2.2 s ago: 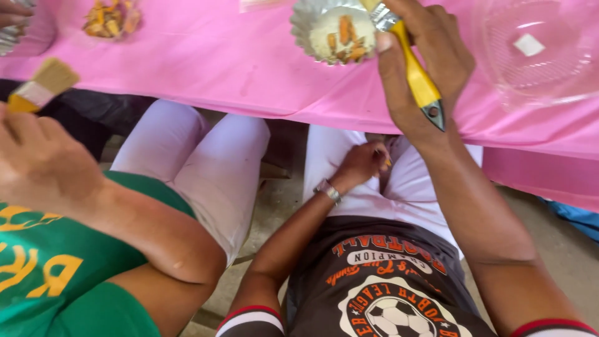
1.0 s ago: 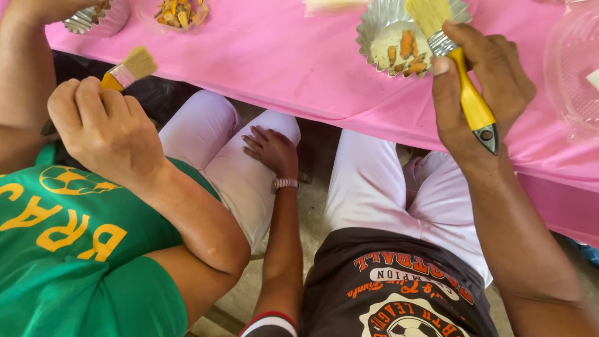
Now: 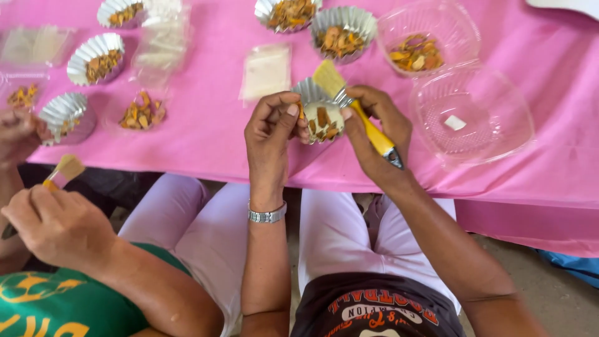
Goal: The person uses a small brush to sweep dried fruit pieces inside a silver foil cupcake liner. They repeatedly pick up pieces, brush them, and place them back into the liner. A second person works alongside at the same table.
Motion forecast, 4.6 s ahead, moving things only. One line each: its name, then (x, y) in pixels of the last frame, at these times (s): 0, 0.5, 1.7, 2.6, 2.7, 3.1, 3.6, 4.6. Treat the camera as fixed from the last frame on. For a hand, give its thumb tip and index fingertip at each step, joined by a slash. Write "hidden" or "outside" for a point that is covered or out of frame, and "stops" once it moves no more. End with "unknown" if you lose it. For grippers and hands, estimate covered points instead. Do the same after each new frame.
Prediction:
yellow-handled paintbrush: (360, 115) (361, 127) (356, 129) (356, 134) (351, 137) (352, 133) (365, 124) (362, 120)
dried orange fruit piece: (300, 110) hidden hidden hidden hidden hidden (317, 97) (337, 109)
left hand: (294, 108)/(297, 95) (297, 87)/(304, 98) (309, 95)/(314, 77) (304, 96)/(311, 79) (305, 97)/(312, 80) (305, 98)/(313, 82) (308, 102)/(318, 89) (333, 118)/(331, 110)
right hand: (345, 107)/(348, 89) (348, 122)/(351, 102) (343, 124)/(340, 106) (343, 128)/(340, 112) (338, 127)/(334, 111) (340, 127)/(335, 109) (353, 117)/(354, 97) (348, 115)/(345, 101)

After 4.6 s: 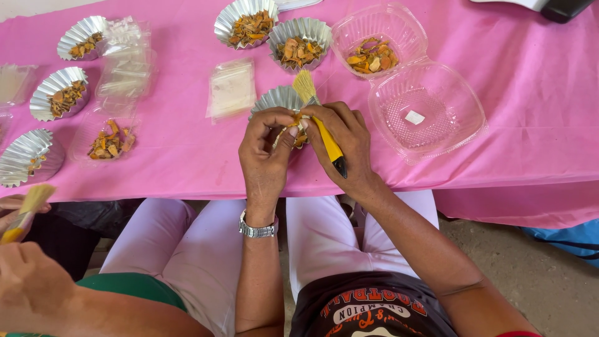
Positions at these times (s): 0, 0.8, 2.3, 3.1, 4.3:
yellow-handled paintbrush: (321, 125) (321, 138) (326, 140) (345, 126) (342, 128)
dried orange fruit piece: (297, 118) (271, 114) hidden hidden hidden
left hand: (295, 126)/(292, 120) (270, 122)/(258, 109) (343, 47)/(356, 54) (286, 121)/(291, 118) (296, 134)/(289, 124)
right hand: (308, 122)/(302, 109) (307, 130)/(301, 115) (320, 136)/(313, 118) (333, 117)/(335, 97) (331, 117)/(332, 99)

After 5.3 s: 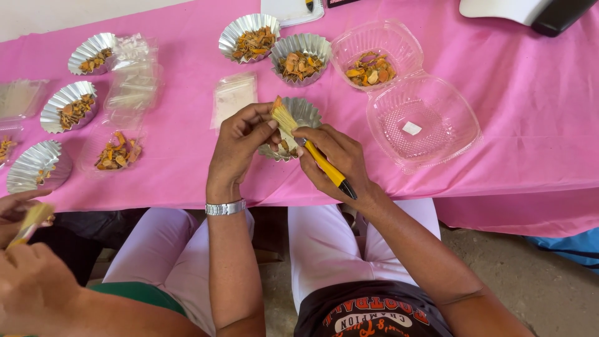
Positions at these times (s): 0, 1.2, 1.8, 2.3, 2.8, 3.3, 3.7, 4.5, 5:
yellow-handled paintbrush: (314, 150) (313, 146) (320, 145) (316, 146) (319, 152) (323, 146) (328, 148) (343, 130) (337, 138)
dried orange fruit piece: (277, 104) hidden (276, 111) (275, 110) (303, 80) (330, 50) hidden hidden hidden
left hand: (274, 124)/(279, 108) (273, 114)/(282, 109) (268, 116)/(271, 103) (273, 118)/(279, 107) (275, 121)/(283, 110) (331, 56)/(331, 59) (355, 58)/(359, 54) (298, 128)/(299, 125) (290, 114)/(283, 117)
right hand: (301, 147)/(293, 131) (303, 142)/(294, 124) (308, 138)/(303, 120) (305, 141)/(300, 121) (305, 146)/(299, 130) (314, 138)/(309, 121) (315, 137)/(311, 126) (333, 124)/(336, 102) (322, 134)/(322, 111)

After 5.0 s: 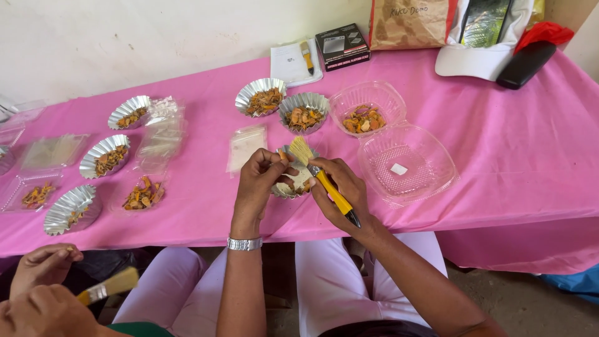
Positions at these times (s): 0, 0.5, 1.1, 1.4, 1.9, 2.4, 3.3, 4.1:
yellow-handled paintbrush: (325, 181) (323, 191) (318, 190) (316, 189) (323, 193) (313, 187) (314, 190) (306, 189)
left hand: (287, 162)/(281, 164) (279, 161)/(279, 147) (282, 166)/(283, 152) (281, 163)/(282, 151) (279, 163)/(282, 151) (280, 166)/(283, 154) (278, 168)/(276, 156) (275, 172)/(278, 160)
right hand: (312, 178)/(311, 159) (308, 184)/(301, 173) (306, 185)/(298, 172) (307, 184)/(299, 171) (311, 184)/(304, 173) (302, 180)/(295, 165) (301, 182)/(296, 169) (295, 181)/(288, 168)

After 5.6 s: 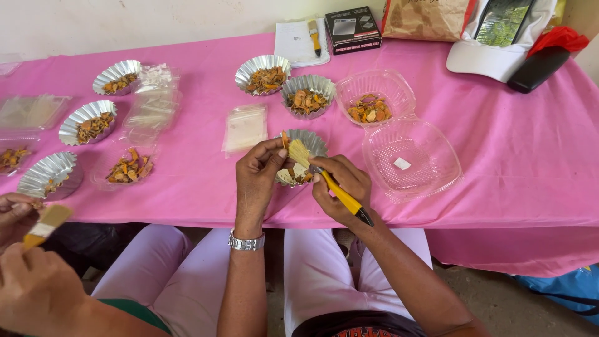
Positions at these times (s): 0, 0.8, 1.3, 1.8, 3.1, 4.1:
yellow-handled paintbrush: (329, 181) (328, 181) (335, 177) (328, 178) (337, 175) (351, 166)
left hand: (284, 152)/(286, 139) (284, 152)/(288, 143) (280, 150)/(284, 138) (275, 157)/(280, 144) (353, 87)/(357, 89) (310, 176)/(311, 170)
right hand: (317, 172)/(310, 158) (316, 172)/(310, 159) (323, 165)/(320, 149) (317, 169)/(310, 156) (327, 164)/(321, 154) (343, 153)/(344, 138)

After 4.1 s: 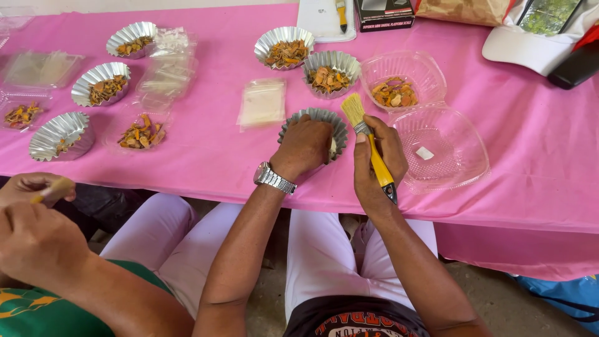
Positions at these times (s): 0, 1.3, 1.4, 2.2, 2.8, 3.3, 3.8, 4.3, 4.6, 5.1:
yellow-handled paintbrush: (372, 148) (361, 153) (363, 153) (341, 159) (338, 162) (346, 166) (341, 168) (342, 168) (350, 168) (353, 164)
left hand: (323, 157)/(325, 150) (307, 119)/(308, 108) (308, 119)/(315, 111) (293, 129)/(293, 116) (300, 129)/(302, 120) (299, 128)/(300, 118) (301, 127)/(301, 118) (300, 131)/(300, 120) (296, 129)/(297, 119) (299, 133)/(299, 125)
right hand: (364, 133)/(367, 117) (350, 143)/(353, 127) (350, 142)/(353, 126) (327, 153)/(332, 132) (327, 152)/(325, 138) (336, 154)/(335, 140) (326, 156)/(323, 145) (330, 155)/(328, 143) (338, 155)/(338, 142) (343, 151)/(342, 137)

